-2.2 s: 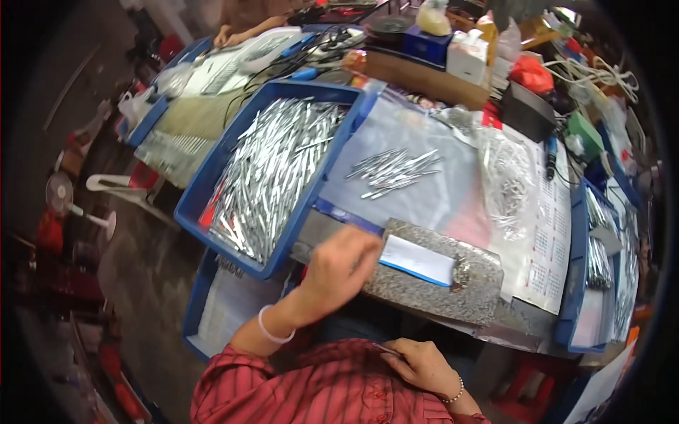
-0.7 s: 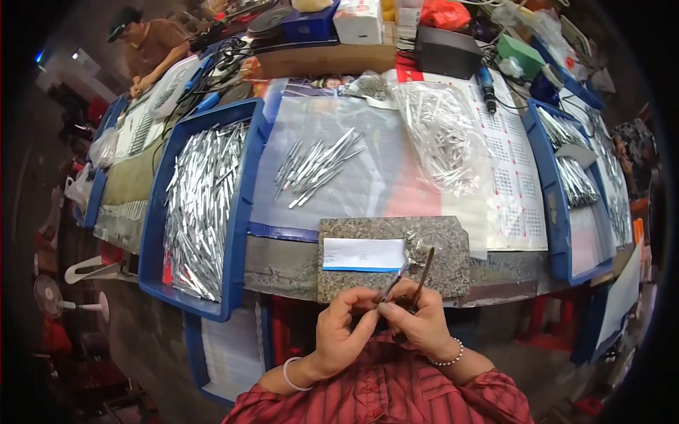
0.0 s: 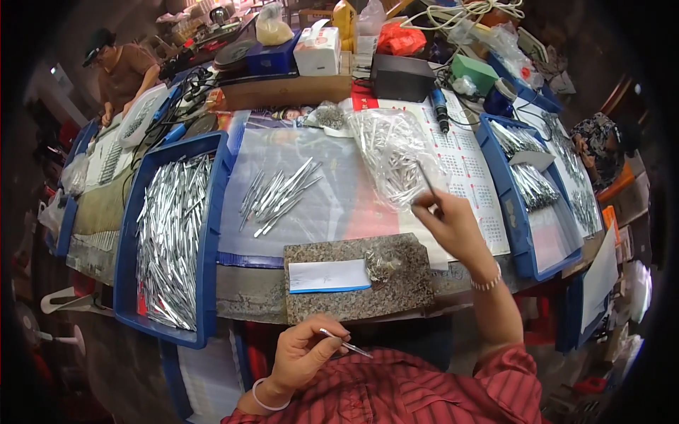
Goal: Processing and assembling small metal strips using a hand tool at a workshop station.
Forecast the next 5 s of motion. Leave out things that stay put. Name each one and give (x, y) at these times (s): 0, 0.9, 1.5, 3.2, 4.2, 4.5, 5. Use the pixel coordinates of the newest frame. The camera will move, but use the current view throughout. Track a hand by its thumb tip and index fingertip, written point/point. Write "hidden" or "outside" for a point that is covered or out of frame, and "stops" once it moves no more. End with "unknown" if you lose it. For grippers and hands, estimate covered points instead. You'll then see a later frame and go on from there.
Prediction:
small dark hammer with thin metal handle: (430, 188) (448, 264) (416, 337) (402, 349) (360, 384) (363, 359) (371, 298)
slim silver metal strip: (346, 343) (348, 333) (351, 333) (354, 339) (329, 350) (313, 320) (297, 297)
small white strip piece: hidden hidden (359, 331) (352, 333) (330, 349) (305, 322) (292, 299)
left hand: (339, 341)/(345, 333) (327, 318)/(337, 312) (326, 319)/(340, 313) (333, 327)/(345, 323) (319, 348)/(330, 351) (291, 327)/(300, 329) (278, 303)/(285, 307)
right hand: (419, 215)/(420, 211) (403, 286)/(406, 280) (379, 340)/(374, 328) (379, 345)/(362, 335) (356, 351)/(345, 344) (341, 328)/(333, 305) (339, 296)/(323, 277)

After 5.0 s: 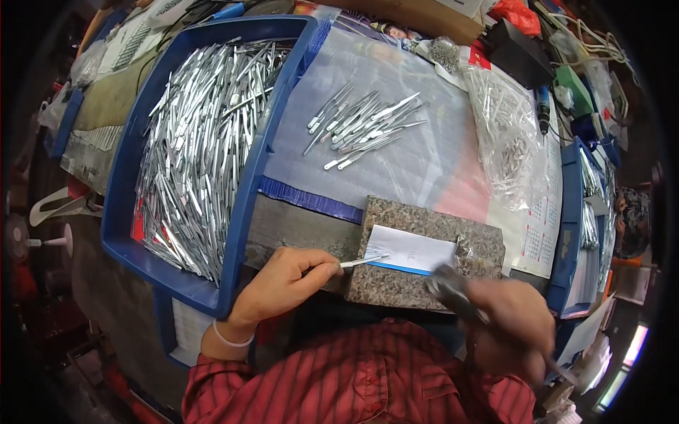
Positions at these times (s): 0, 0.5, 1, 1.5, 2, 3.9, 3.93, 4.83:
small dark hammer with thin metal handle: (493, 320) (445, 279) (517, 309) (472, 289) (448, 278) hidden hidden (451, 339)
slim silver metal strip: (356, 262) (353, 265) (419, 254) (411, 257) hidden hidden hidden hidden
small white strip piece: (349, 264) (345, 267) (412, 255) (410, 255) hidden hidden hidden hidden
left hand: (331, 266)/(335, 270) (328, 270)/(331, 271) (389, 265)/(403, 250) (384, 266)/(399, 251) (369, 264)/(373, 257) (202, 279)/(200, 276) (205, 289)/(203, 286) (335, 99)/(336, 87)
right hand: (447, 300)/(439, 274) (400, 275)/(394, 256) (529, 310)/(491, 282) (431, 274)/(435, 261) (399, 272)/(407, 255) (396, 346)/(391, 342) (390, 350)/(385, 343) (443, 343)/(441, 330)

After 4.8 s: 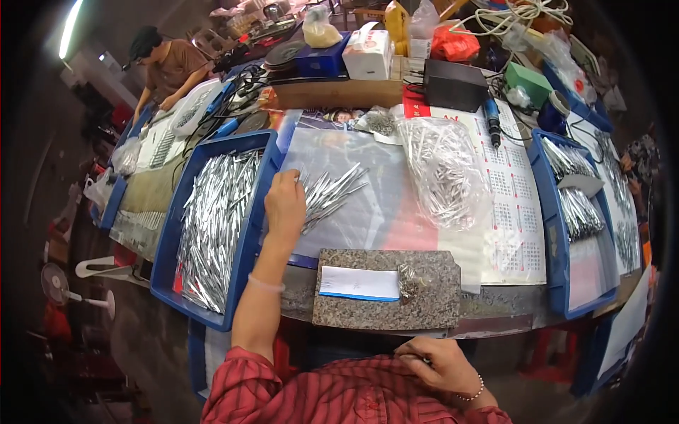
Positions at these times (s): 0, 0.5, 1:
small dark hammer with thin metal handle: (415, 357) (452, 301) (438, 204)
slim silver metal strip: hidden (399, 330) (346, 333)
left hand: (301, 184)/(300, 177) (366, 348)/(373, 336) (335, 326)/(341, 318)
right hand: (406, 361)/(403, 349) (415, 329)/(414, 326) (458, 215)/(457, 213)

